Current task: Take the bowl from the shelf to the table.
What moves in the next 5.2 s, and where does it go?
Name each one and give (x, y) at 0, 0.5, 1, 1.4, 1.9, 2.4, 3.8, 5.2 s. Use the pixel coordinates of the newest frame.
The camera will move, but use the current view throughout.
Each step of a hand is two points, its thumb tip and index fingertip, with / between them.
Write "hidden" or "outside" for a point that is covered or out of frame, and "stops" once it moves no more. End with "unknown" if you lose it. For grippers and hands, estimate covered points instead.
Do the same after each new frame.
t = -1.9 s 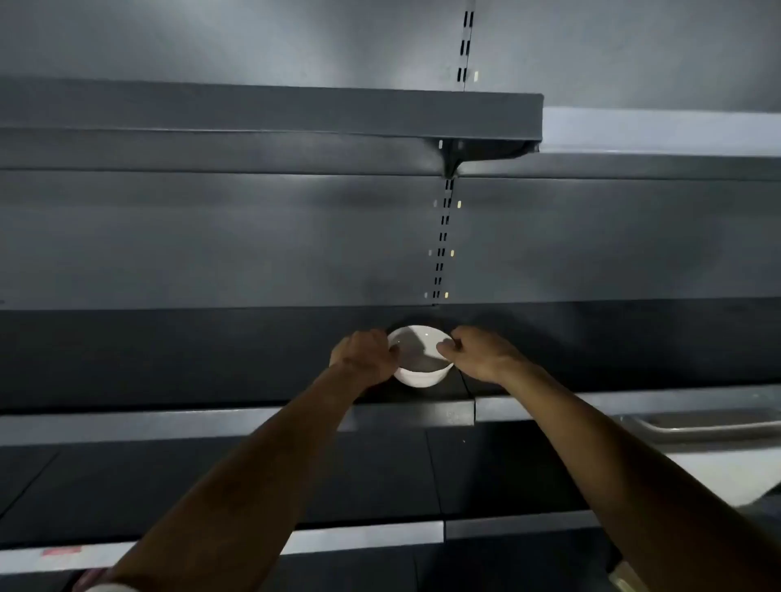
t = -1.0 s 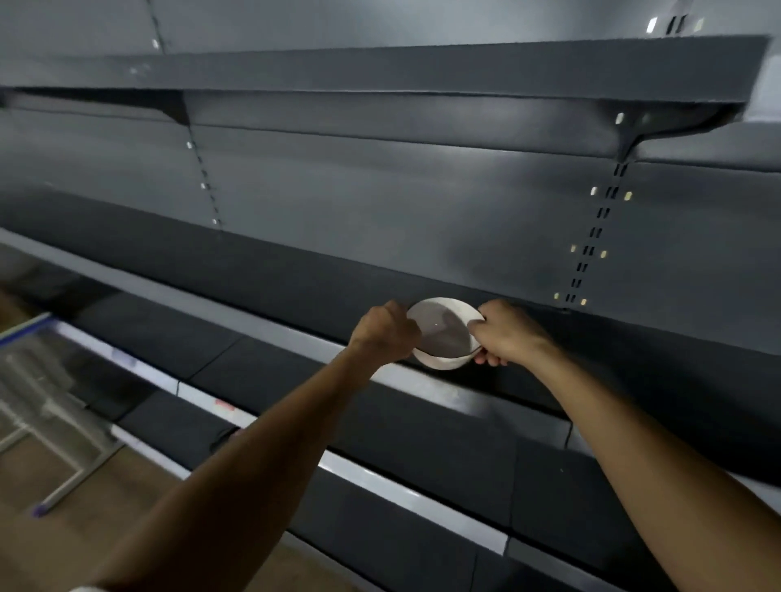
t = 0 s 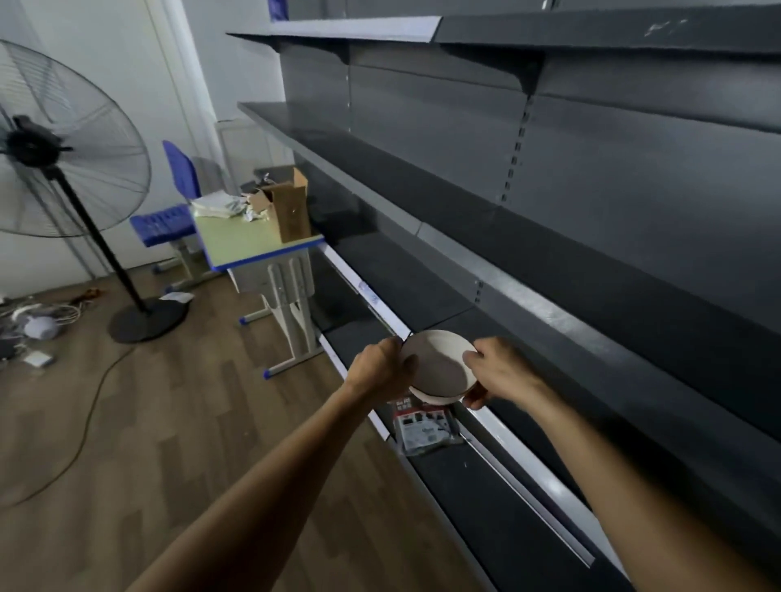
white bowl with dark rim: (438, 366) (374, 327) (338, 289) (291, 268) (237, 245) (221, 224) (189, 201) (235, 225)
left hand: (418, 356)/(409, 362) (343, 323)/(347, 331) (311, 287)/(315, 294) (266, 267)/(270, 274) (214, 242)/(219, 247) (201, 221)/(204, 226) (176, 198)/(178, 202) (232, 220)/(236, 225)
right hand: (473, 358)/(470, 369) (401, 316)/(403, 325) (357, 281)/(357, 290) (312, 260)/(309, 267) (258, 240)/(255, 247) (239, 221)/(236, 227) (206, 201)/(204, 206) (237, 229)/(241, 232)

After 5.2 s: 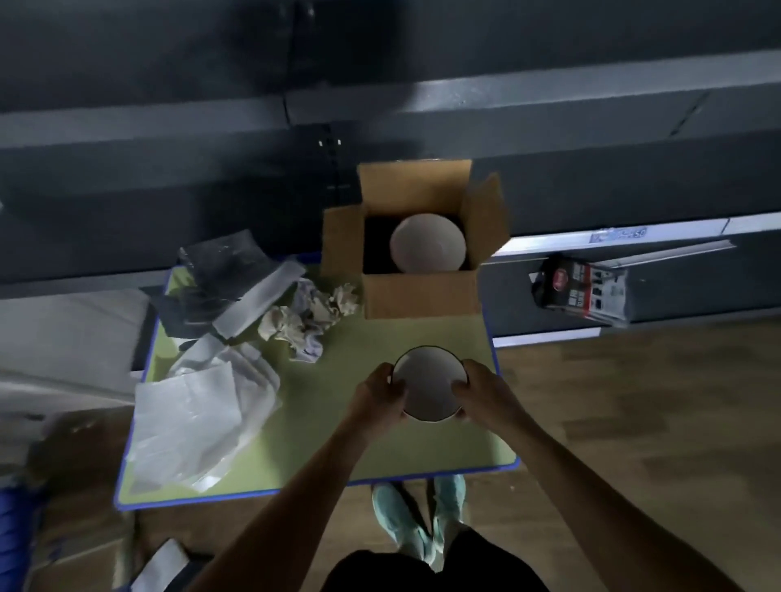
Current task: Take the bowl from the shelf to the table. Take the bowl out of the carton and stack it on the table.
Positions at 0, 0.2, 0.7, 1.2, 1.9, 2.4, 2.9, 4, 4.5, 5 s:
white bowl with reddish rim: (427, 245) (427, 245) (427, 245) (427, 245) (427, 245) (423, 243) (419, 242) (420, 233) (426, 292) (434, 373)
left hand: (405, 385)/(400, 383) (404, 385)/(399, 382) (406, 384)/(402, 380) (401, 379)/(398, 368) (400, 256)/(402, 249) (406, 243)/(393, 232) (395, 240)/(387, 225) (385, 217)/(385, 219) (384, 276)/(382, 275) (399, 369)/(391, 358)
right hand: (457, 381)/(453, 377) (457, 385)/(454, 379) (457, 377)/(450, 369) (460, 377)/(457, 363) (451, 286)/(444, 277) (446, 251)/(445, 224) (445, 255)/(445, 216) (448, 219)/(450, 191) (463, 276)/(455, 249) (463, 358)/(458, 333)

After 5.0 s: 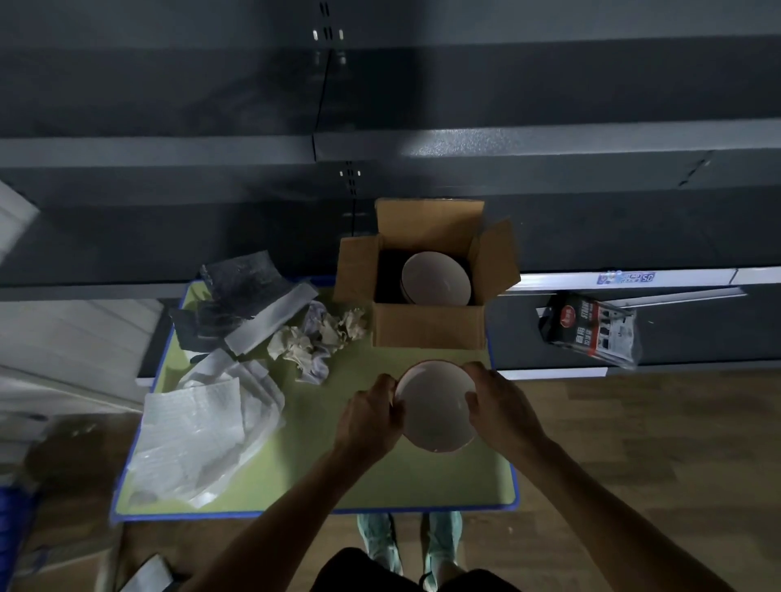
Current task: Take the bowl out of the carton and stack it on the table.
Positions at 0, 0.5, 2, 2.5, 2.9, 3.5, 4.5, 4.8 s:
white bowl with reddish rim: (436, 405) (435, 411) (439, 424) (439, 424) (439, 424) (439, 424) hidden hidden
white bowl with dark rim: (436, 281) (436, 281) (429, 280) (425, 264) (430, 293) (431, 391) (439, 415) (439, 415)
left hand: (402, 400)/(395, 387) (405, 404)/(396, 390) (409, 276)/(405, 266) (392, 249)/(392, 248) (388, 282)/(385, 287) (391, 375)/(389, 367) (416, 339)/(406, 328) (400, 280)/(397, 285)
right hand: (466, 393)/(462, 368) (464, 400)/(461, 375) (441, 291)/(450, 257) (450, 264)/(457, 218) (465, 294)/(462, 250) (462, 377)/(455, 341) (469, 370)/(460, 358) (451, 303)/(446, 289)

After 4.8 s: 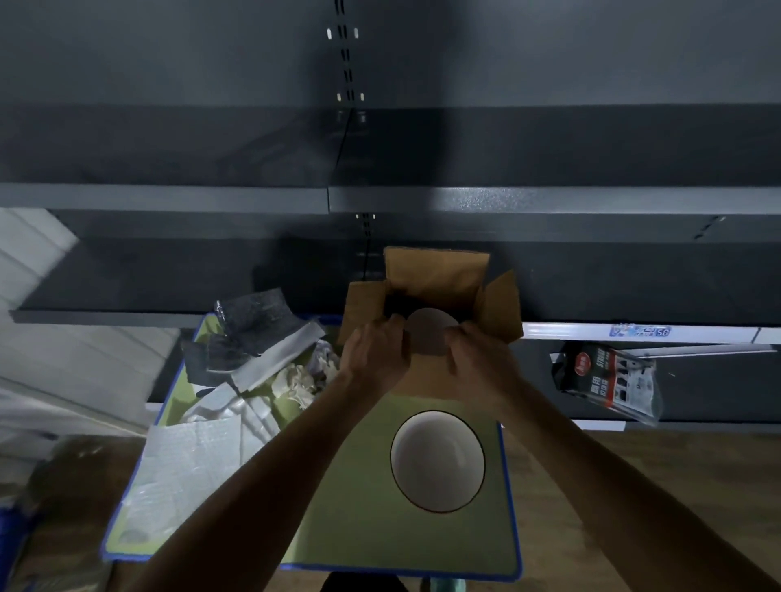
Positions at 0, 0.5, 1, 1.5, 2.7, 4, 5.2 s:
white bowl with dark rim: (431, 332) (433, 329) (433, 325) (426, 305) (435, 451) (443, 478) (443, 478)
white bowl with dark rim: hidden hidden hidden hidden (435, 341) (430, 331) (426, 312)
left hand: (403, 328)/(401, 331) (413, 326)/(411, 324) (409, 311)/(409, 306) (386, 288)/(392, 275) (392, 444)/(394, 420) (430, 318)/(426, 313) (408, 301)/(405, 292)
right hand: (453, 353)/(449, 338) (444, 340)/(450, 329) (439, 340)/(452, 315) (451, 312)/(457, 266) (465, 439)/(459, 400) (433, 338)/(437, 325) (443, 307)/(460, 281)

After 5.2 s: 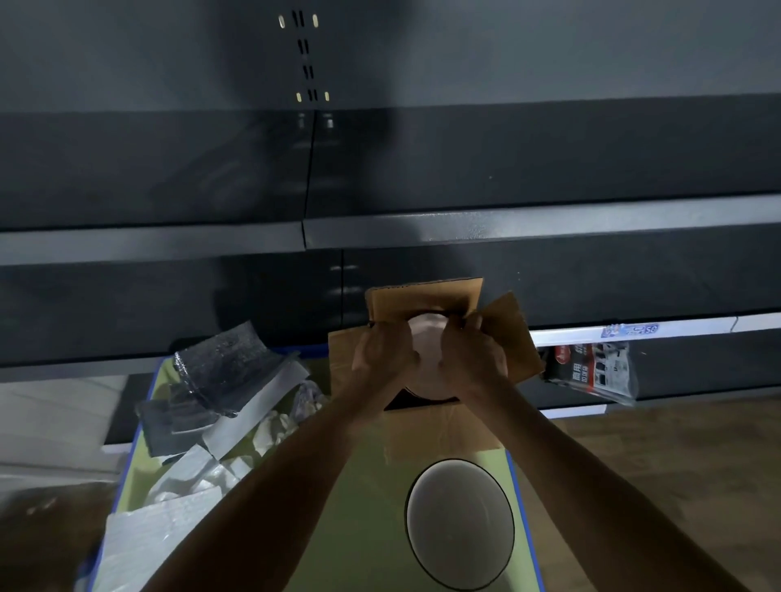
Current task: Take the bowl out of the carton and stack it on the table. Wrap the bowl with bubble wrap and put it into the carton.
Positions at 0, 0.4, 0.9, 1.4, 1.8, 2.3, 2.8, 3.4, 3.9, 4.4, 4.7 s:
white bowl with dark rim: (428, 355) (438, 391) (467, 525) stops
left hand: (407, 344)/(401, 331) (378, 363)/(387, 358) (403, 495)/(407, 497) (406, 502)/(401, 492) (416, 466)/(404, 465) (413, 423)/(415, 408) (420, 442)/(417, 442) (402, 440)/(409, 422) (310, 466)/(317, 454) (216, 495)/(221, 469) (170, 525)/(182, 480)
right hand: (445, 345)/(460, 311) (474, 369)/(466, 340) (498, 490)/(487, 461) (494, 511)/(489, 479) (501, 475)/(490, 462) (483, 449)/(474, 429) (480, 447)/(476, 445) (459, 441)/(456, 435) (354, 442)/(356, 439) (264, 481)/(254, 460) (240, 500)/(239, 486)

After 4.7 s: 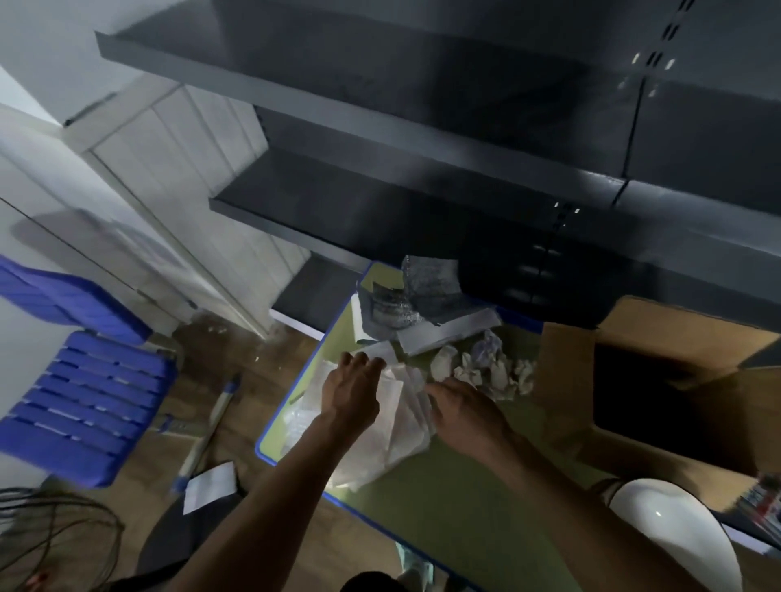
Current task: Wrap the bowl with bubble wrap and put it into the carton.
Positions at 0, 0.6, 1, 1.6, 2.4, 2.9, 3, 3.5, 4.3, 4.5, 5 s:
white bowl with dark rim: (674, 539) (674, 539) (674, 539) (674, 539) (674, 539) (674, 539) (674, 539) (671, 557) (717, 558) (755, 537) (702, 441)
white bubble wrap sheet: (354, 421) (360, 437) (372, 418) (383, 396) (403, 394) (472, 388) (491, 388) (579, 423) (596, 415) (623, 417) (635, 445)
left hand: (367, 389)/(383, 361) (375, 383)/(375, 375) (388, 366)/(385, 360) (377, 347)/(376, 347) (388, 391)/(382, 382) (440, 378)/(446, 376) (456, 377)/(464, 380) (541, 399)/(547, 409) (559, 399)/(559, 385) (589, 401)/(582, 399) (637, 424)/(660, 409)
right hand: (429, 402)/(426, 390) (391, 397)/(402, 392) (418, 380)/(416, 378) (421, 400)/(422, 401) (439, 384)/(434, 391) (529, 409)/(524, 400) (555, 418)/(550, 413) (688, 496)/(687, 489) (744, 508)/(731, 487) outside/(770, 464) (760, 429)/(756, 421)

